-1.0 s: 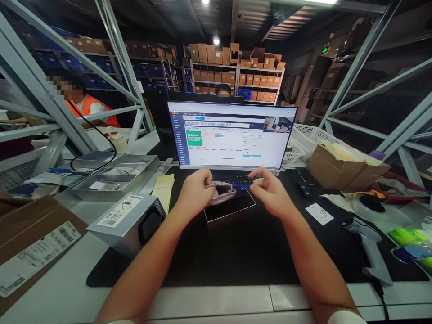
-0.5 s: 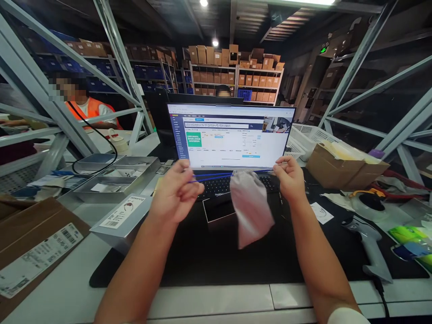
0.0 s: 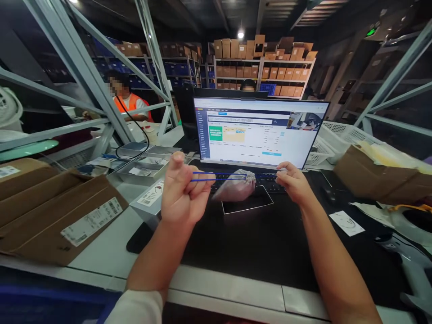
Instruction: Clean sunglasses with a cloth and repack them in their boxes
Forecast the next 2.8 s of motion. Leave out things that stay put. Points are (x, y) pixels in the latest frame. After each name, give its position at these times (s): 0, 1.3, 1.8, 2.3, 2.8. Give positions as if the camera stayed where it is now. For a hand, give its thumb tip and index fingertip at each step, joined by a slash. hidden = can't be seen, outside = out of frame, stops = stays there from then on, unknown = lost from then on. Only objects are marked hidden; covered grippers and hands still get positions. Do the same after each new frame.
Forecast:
gray drawstring pouch with blue cord: (235, 187) (289, 200) (301, 191) (289, 224) (260, 239)
black zippered sunglasses case: (248, 200) (251, 198) (270, 219) (251, 238) (259, 225)
left hand: (194, 165)/(183, 164) (246, 209)/(241, 203) (248, 235)/(244, 240) (240, 236)/(239, 242) (249, 253)/(244, 230)
right hand: (277, 173)/(278, 170) (311, 193)/(309, 200) (328, 196)/(322, 199) (317, 208)/(312, 212) (275, 226)/(272, 221)

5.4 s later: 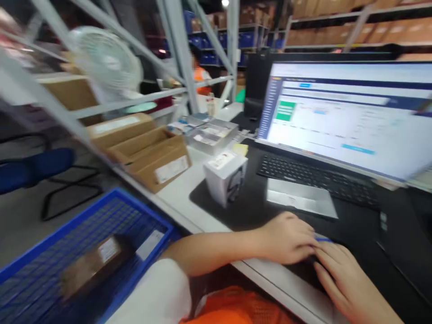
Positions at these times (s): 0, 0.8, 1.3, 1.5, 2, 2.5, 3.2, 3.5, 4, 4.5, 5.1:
gray drawstring pouch with blue cord: hidden (315, 234) (322, 243) (321, 241) (321, 241) (321, 241) (321, 241) hidden hidden hidden hidden
black zippered sunglasses case: (323, 250) (319, 244) (326, 255) (320, 246) (313, 241) (313, 244) (316, 252) (320, 260) (320, 253) (343, 237) (330, 213)
left hand: (315, 256)/(318, 250) (303, 236)/(295, 240) (309, 264)/(318, 253) (304, 240)/(306, 239) (303, 240)/(294, 234) (303, 249)/(298, 238) (296, 262)/(319, 226) (302, 258)/(317, 238) (319, 235)/(328, 235) (284, 188)/(302, 192) (318, 193)/(307, 174)
right hand: (315, 265)/(303, 254) (360, 247)/(353, 249) (351, 240)/(354, 253) (355, 257)/(345, 251) (342, 250)/(335, 244) (346, 255)/(339, 248) (355, 271)/(366, 284) (325, 250)/(333, 265) (331, 265)/(339, 251) (405, 277)/(408, 283) (390, 211)/(381, 220)

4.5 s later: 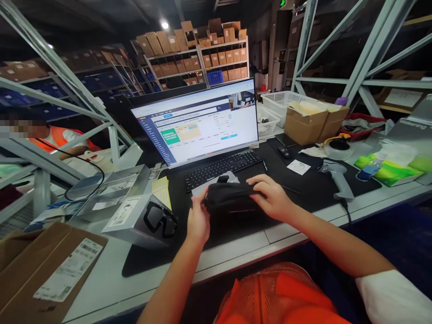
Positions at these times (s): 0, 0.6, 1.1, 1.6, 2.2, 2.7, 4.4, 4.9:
black zippered sunglasses case: (231, 198) (221, 190) (211, 180) (213, 186) (220, 195) (213, 201) (238, 209) hidden
silver inner box tray: (214, 184) (214, 184) (214, 184) (214, 184) (221, 204) (211, 211) (236, 216) hidden
silver box sleeve with sunglasses picture: (143, 221) (143, 221) (143, 221) (143, 221) (143, 221) hidden (190, 202) (217, 199)
left hand: (189, 196)/(205, 189) (208, 184)/(201, 175) (193, 177)/(192, 176) (197, 185)/(198, 184) (203, 186)/(204, 187) unknown
right hand: (254, 196)/(255, 197) (235, 170)/(238, 176) (222, 161)/(221, 157) (222, 170)/(217, 173) (218, 181)/(228, 188) (223, 217)/(208, 197) (250, 209)/(255, 185) (241, 204)/(252, 182)

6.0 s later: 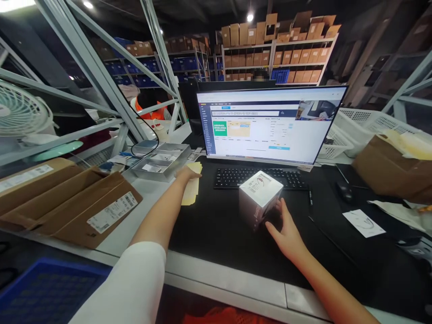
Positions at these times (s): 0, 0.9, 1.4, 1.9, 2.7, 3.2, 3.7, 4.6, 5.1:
yellow sticker sheets: (191, 184) (182, 185) (200, 242) (199, 250) (201, 252) (201, 250) (202, 249) (202, 241) (200, 241)
left hand: (198, 158)/(197, 157) (189, 176)/(186, 169) (205, 239)/(218, 209) (213, 247)/(228, 225) (217, 247)/(230, 224) (215, 247)/(229, 223) (218, 243)/(229, 220) (217, 229)/(222, 203) (214, 221)/(221, 199)
right hand: (268, 221)/(282, 199) (282, 215)/(294, 193) (233, 228)/(237, 239) (232, 232)/(237, 245) (235, 233)/(238, 246) (233, 232)/(235, 243) (235, 228)/(237, 240) (240, 229)/(241, 236) (274, 190)/(277, 195)

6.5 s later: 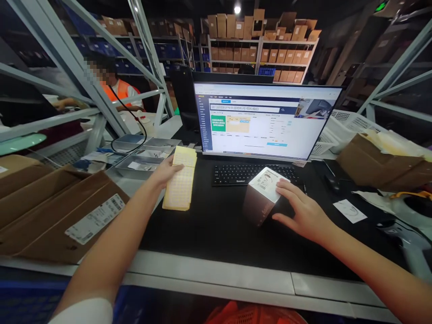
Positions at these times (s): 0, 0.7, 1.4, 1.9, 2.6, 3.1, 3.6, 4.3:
silver box sleeve with sunglasses picture: (265, 195) (265, 190) (256, 212) outside outside (253, 183) (265, 208) (266, 216)
gray handheld barcode scanner: (413, 248) (413, 248) (413, 248) (413, 248) (413, 248) (416, 248) (369, 252) (399, 247)
left hand: (190, 167)/(186, 158) (267, 204)/(265, 180) (258, 210)/(248, 190) unknown
right hand: (275, 214)/(276, 189) (340, 276)/(335, 250) (336, 295)/(328, 260) outside outside (409, 259)/(419, 266) (374, 284)/(357, 262) (398, 243)/(401, 248)

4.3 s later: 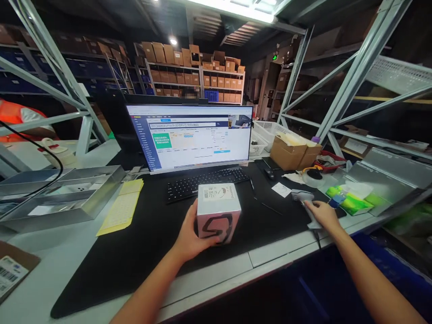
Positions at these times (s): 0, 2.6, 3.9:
silver box sleeve with sunglasses picture: (218, 213) hidden (179, 247)
right hand: (305, 201)/(308, 204) (263, 174)/(266, 170) (269, 170)/(270, 167)

